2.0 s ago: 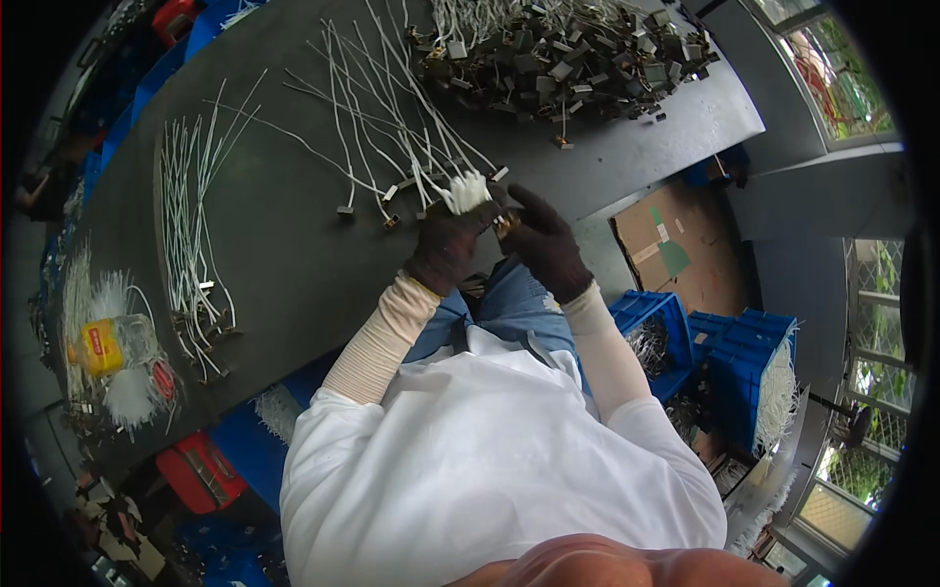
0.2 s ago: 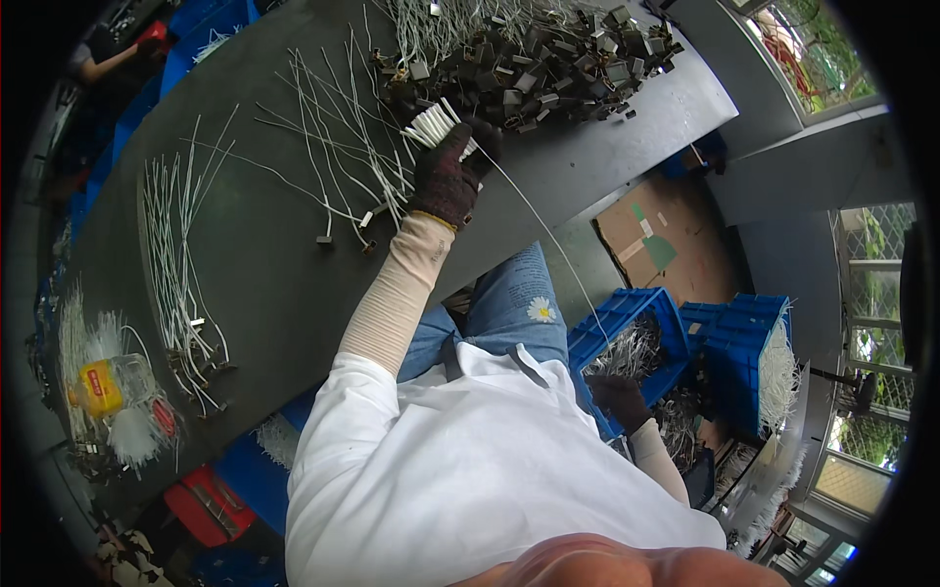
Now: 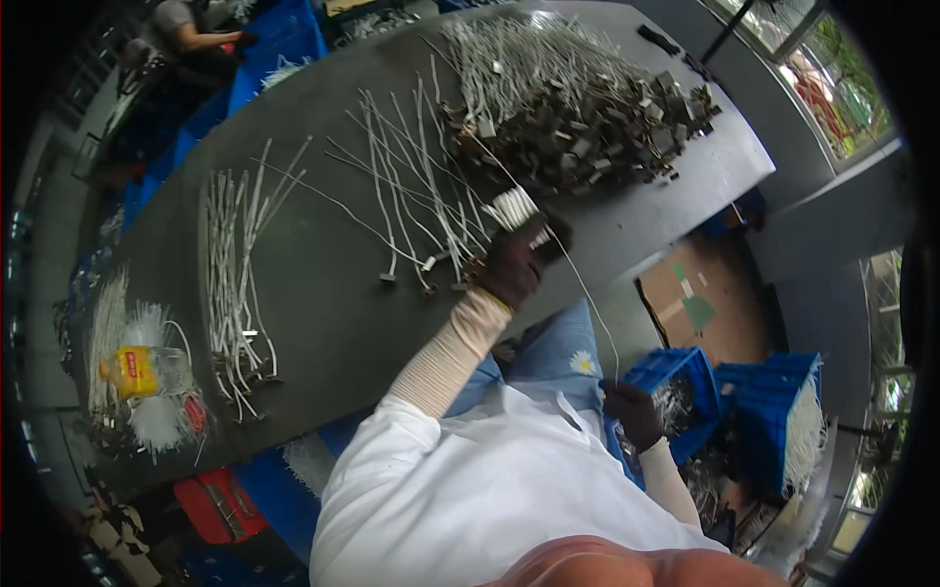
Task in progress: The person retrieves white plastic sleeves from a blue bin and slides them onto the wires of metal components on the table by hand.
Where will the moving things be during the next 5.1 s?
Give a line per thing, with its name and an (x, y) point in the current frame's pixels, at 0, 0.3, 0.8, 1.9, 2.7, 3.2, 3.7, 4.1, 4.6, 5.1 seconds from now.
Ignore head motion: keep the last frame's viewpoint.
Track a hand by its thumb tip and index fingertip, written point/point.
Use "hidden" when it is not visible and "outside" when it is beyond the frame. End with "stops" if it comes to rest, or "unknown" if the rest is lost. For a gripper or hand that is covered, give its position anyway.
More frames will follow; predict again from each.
bundle of white plastic sleeves: (514, 211) (506, 252) (460, 219) (423, 243) (411, 272) (429, 294) (431, 302) (459, 307) (455, 281) (451, 284)
metal component with white wire: (561, 249) (466, 144) (446, 169) (481, 198) stops
left hand: (540, 228)/(550, 218) (531, 267)/(533, 257) (481, 223)/(484, 216) (416, 250)/(426, 227) (402, 278)/(415, 254) (425, 282)/(433, 265) (419, 289)/(425, 280) (446, 284)/(468, 264) (434, 274)/(456, 251) (427, 280)/(443, 259)
right hand: (606, 399)/(603, 384) (525, 294)/(539, 249) (500, 277)/(513, 239) (580, 260)/(583, 239) (464, 290)/(461, 256) (457, 290)/(455, 266) (567, 268)/(569, 246) (582, 264)/(587, 244) stops

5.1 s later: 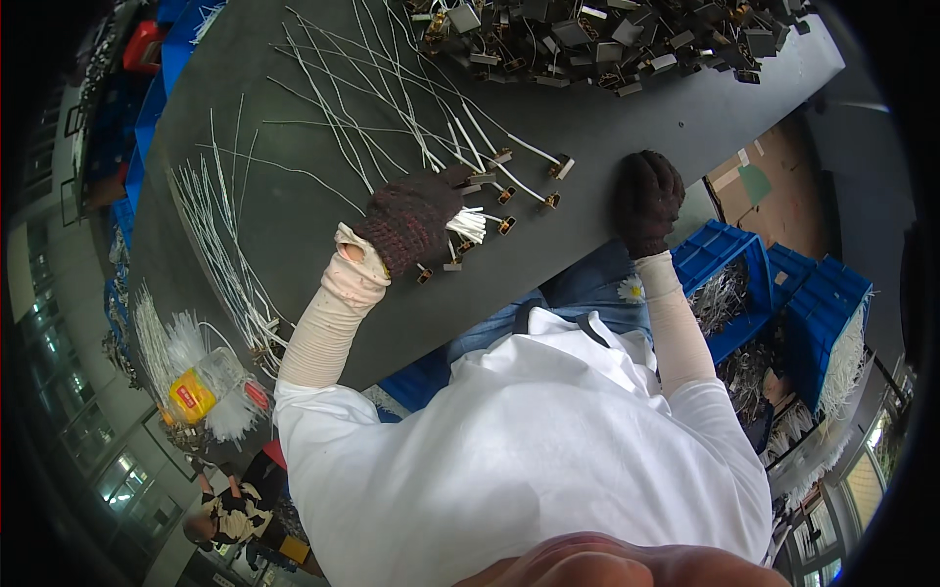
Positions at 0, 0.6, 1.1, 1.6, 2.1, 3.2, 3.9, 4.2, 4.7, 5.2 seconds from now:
bundle of white plastic sleeves: (467, 223) (462, 200) (481, 190) (499, 157) (584, 116) (492, 136) (365, 233) (428, 189) (609, 101) (529, 81)
metal component with white wire: hidden hidden hidden (616, 72) (637, 193) (605, 224) (476, 123) (476, 123) (476, 123) hidden
metal component with white wire: hidden hidden hidden hidden hidden hidden hidden hidden (685, 170) (652, 222)
left hand: (436, 227)/(451, 192) (428, 204)/(451, 168) (456, 198)/(485, 168) (526, 193)/(527, 178) (613, 127)/(625, 125) (529, 138)/(546, 134) (416, 224)/(411, 207) (476, 204)/(481, 194) (647, 120)/(652, 115) (573, 83)/(580, 71)
right hand: (631, 176)/(637, 154) (631, 177)/(637, 156) (627, 166)/(634, 144) (617, 79)/(620, 77) (672, 350)/(668, 344) (678, 341)/(674, 333) (555, 167)/(563, 133) (639, 53)/(679, 34) (674, 349)/(675, 336) (672, 379)/(671, 369)

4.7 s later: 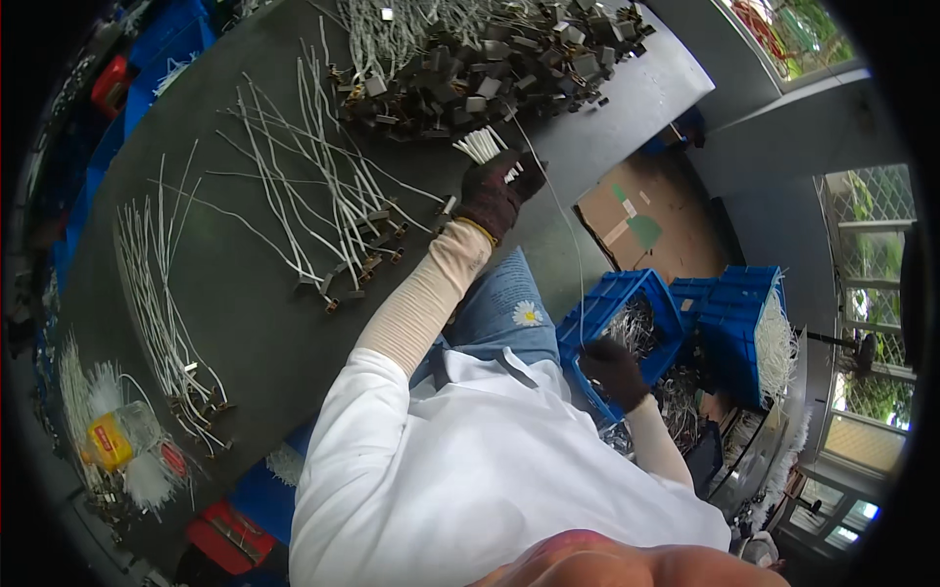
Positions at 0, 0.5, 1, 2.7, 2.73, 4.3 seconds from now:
bundle of white plastic sleeves: (483, 147) (420, 136) (383, 146) (395, 176) (404, 173) (408, 155)
metal component with white wire: (558, 203) (533, 245) (515, 243) hidden hidden hidden
left hand: (514, 156)/(519, 153) (453, 134)/(459, 125) (417, 136)/(421, 131) (435, 192)/(438, 187) (444, 191)/(447, 184) (439, 148)/(450, 146)
right hand: (583, 361)/(581, 351) (594, 401)/(590, 392) (596, 398)/(592, 387) (474, 116)/(477, 100) (471, 116)/(474, 98) (596, 410)/(591, 406)

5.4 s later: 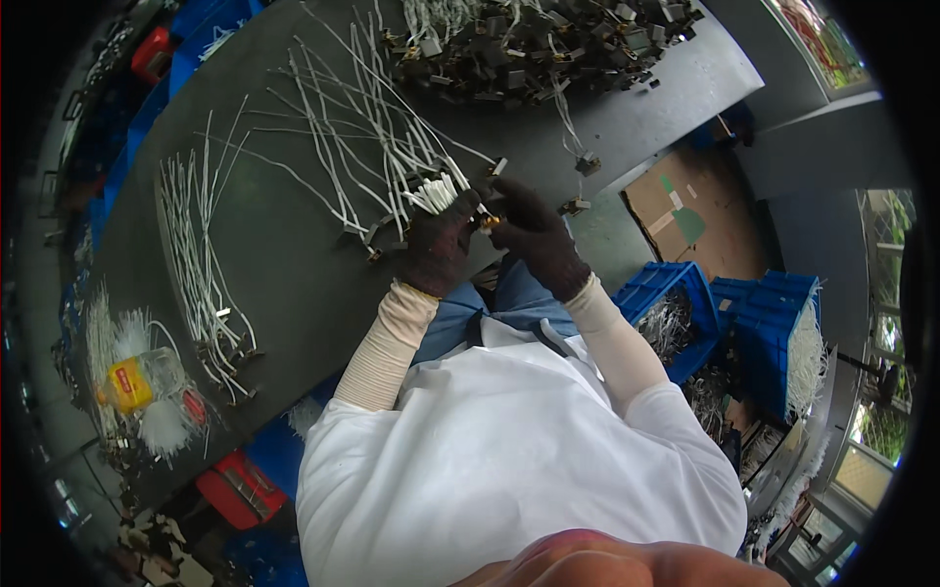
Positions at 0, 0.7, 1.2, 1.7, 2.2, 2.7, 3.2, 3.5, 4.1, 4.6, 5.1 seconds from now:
bundle of white plastic sleeves: (436, 195) (486, 171) (490, 95) (483, 116) (518, 103) (526, 128) (458, 132) (451, 130) (444, 146) (381, 200) (361, 174)
metal component with white wire: (573, 150) (574, 155) (550, 91) (553, 83) (565, 126) (605, 238) (580, 235) (577, 231) (550, 223) (391, 167) (433, 132)
left hand: (474, 218)/(485, 192) (517, 191)/(517, 189) (551, 131)/(544, 111) (530, 144)/(527, 126) (554, 111)/(558, 110) (551, 127)/(563, 128) (483, 122)/(494, 118) (479, 123)/(487, 117) (474, 144)/(486, 138) (440, 198)/(438, 172) (391, 173)/(404, 202)
right hand: (498, 228)/(496, 188) (567, 204)/(571, 198) (561, 100)/(567, 98) (570, 87)/(564, 78) (595, 185)/(591, 181) (625, 395)/(620, 393) (634, 391)/(629, 392) (637, 388)/(632, 390) (619, 335)/(615, 339) (459, 196)/(444, 189) (569, 115)/(605, 104)

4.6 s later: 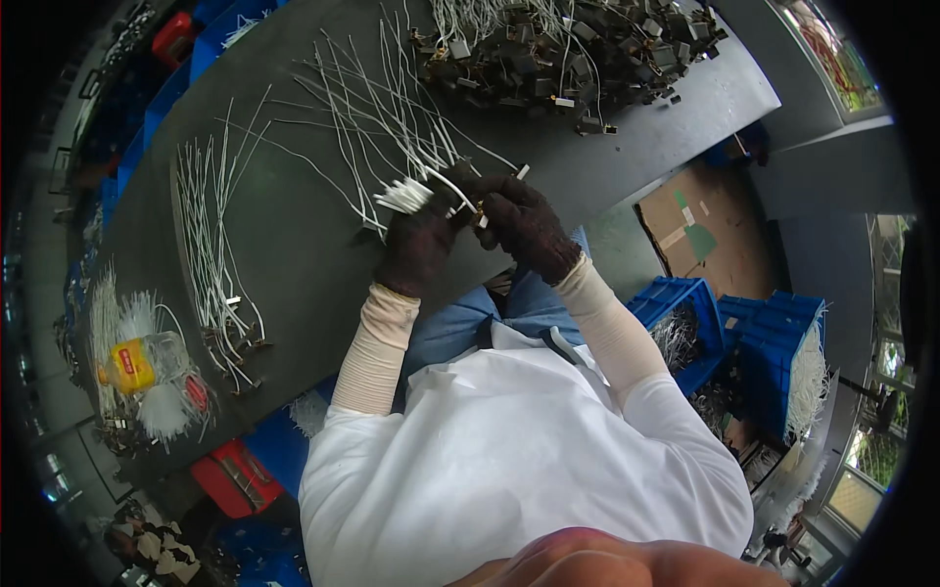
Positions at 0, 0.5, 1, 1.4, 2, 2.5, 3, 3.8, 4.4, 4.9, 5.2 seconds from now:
bundle of white plastic sleeves: (407, 197) (389, 169) (582, 124) (523, 106) (499, 112) (470, 192) (417, 143) (308, 190) (199, 220) (246, 250) (346, 170)
metal component with white wire: (419, 164) (461, 133) (461, 133) hidden hidden hidden hidden hidden hidden hidden hidden
metal component with white wire: (595, 76) (595, 76) (632, 180) (615, 238) (604, 236) (460, 95) (425, 117) hidden hidden hidden hidden
bunch of sleeved wired components: (389, 129) (389, 129) (389, 129) (389, 129) (389, 129) (389, 129) (389, 129) (305, 164) (226, 176) (226, 150) (226, 150)
left hand: (466, 198)/(466, 173) (419, 170)/(430, 200) (607, 136)/(613, 133) (559, 107)/(566, 107) (533, 114)/(546, 107) (501, 217)/(515, 201) (439, 157)/(444, 153) (308, 197)/(304, 194) (205, 219)/(209, 229) (267, 231)/(269, 237) (367, 174)/(378, 177)
right hand: (487, 197)/(471, 190) (596, 126)/(631, 118) (634, 318)/(628, 319) (627, 395)/(623, 397) (629, 381)/(626, 386) (524, 233)/(522, 202) (485, 224)/(477, 202) (320, 198)/(331, 174) (264, 175)/(271, 151) (344, 181)/(338, 158) (566, 153)/(589, 151)

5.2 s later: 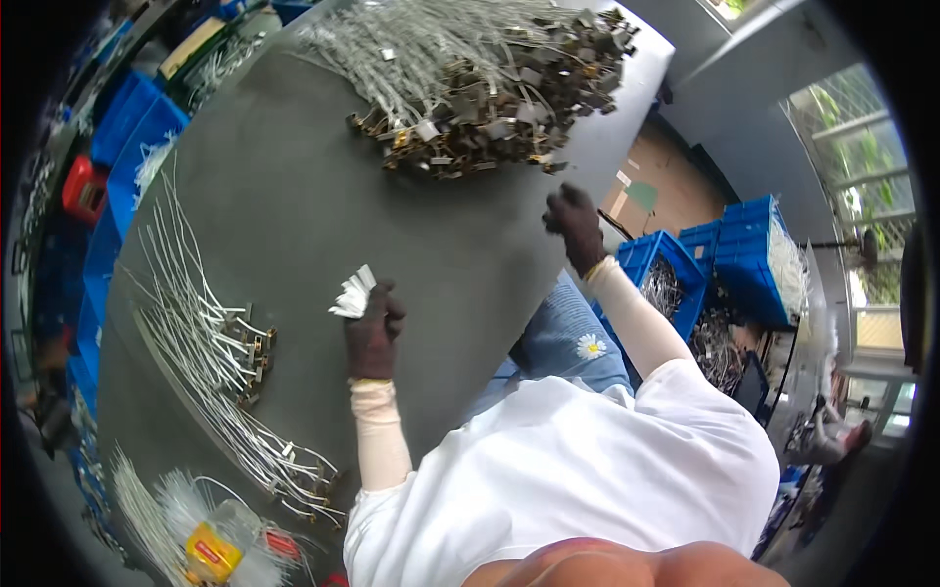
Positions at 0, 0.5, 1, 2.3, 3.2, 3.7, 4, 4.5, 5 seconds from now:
bundle of white plastic sleeves: (354, 293) (491, 221) (539, 183) (399, 240) (465, 308) (492, 241) (552, 200) (428, 239) (444, 254)
metal component with white wire: hidden (547, 144) (604, 222) (558, 294) (419, 238) (475, 224) stops
metal component with white wire: hidden hidden hidden (567, 171) (567, 171) (572, 168) (601, 236) (580, 289) (569, 297)
left hand: (380, 291)/(387, 288) (521, 221)/(520, 220) (557, 185)/(562, 182) (420, 224)/(422, 215) (508, 316)/(507, 301) (523, 241)/(523, 241) (575, 204)/(577, 198) (455, 218)/(461, 207) (471, 243)/(479, 232)
right hand: (543, 198)/(555, 184) (555, 189)/(558, 181) (619, 327)/(616, 325) (656, 356)/(653, 358) (510, 290)/(493, 278) (565, 220)/(557, 216) (630, 347)/(624, 345) (656, 365)/(649, 360) (634, 347)/(631, 346)

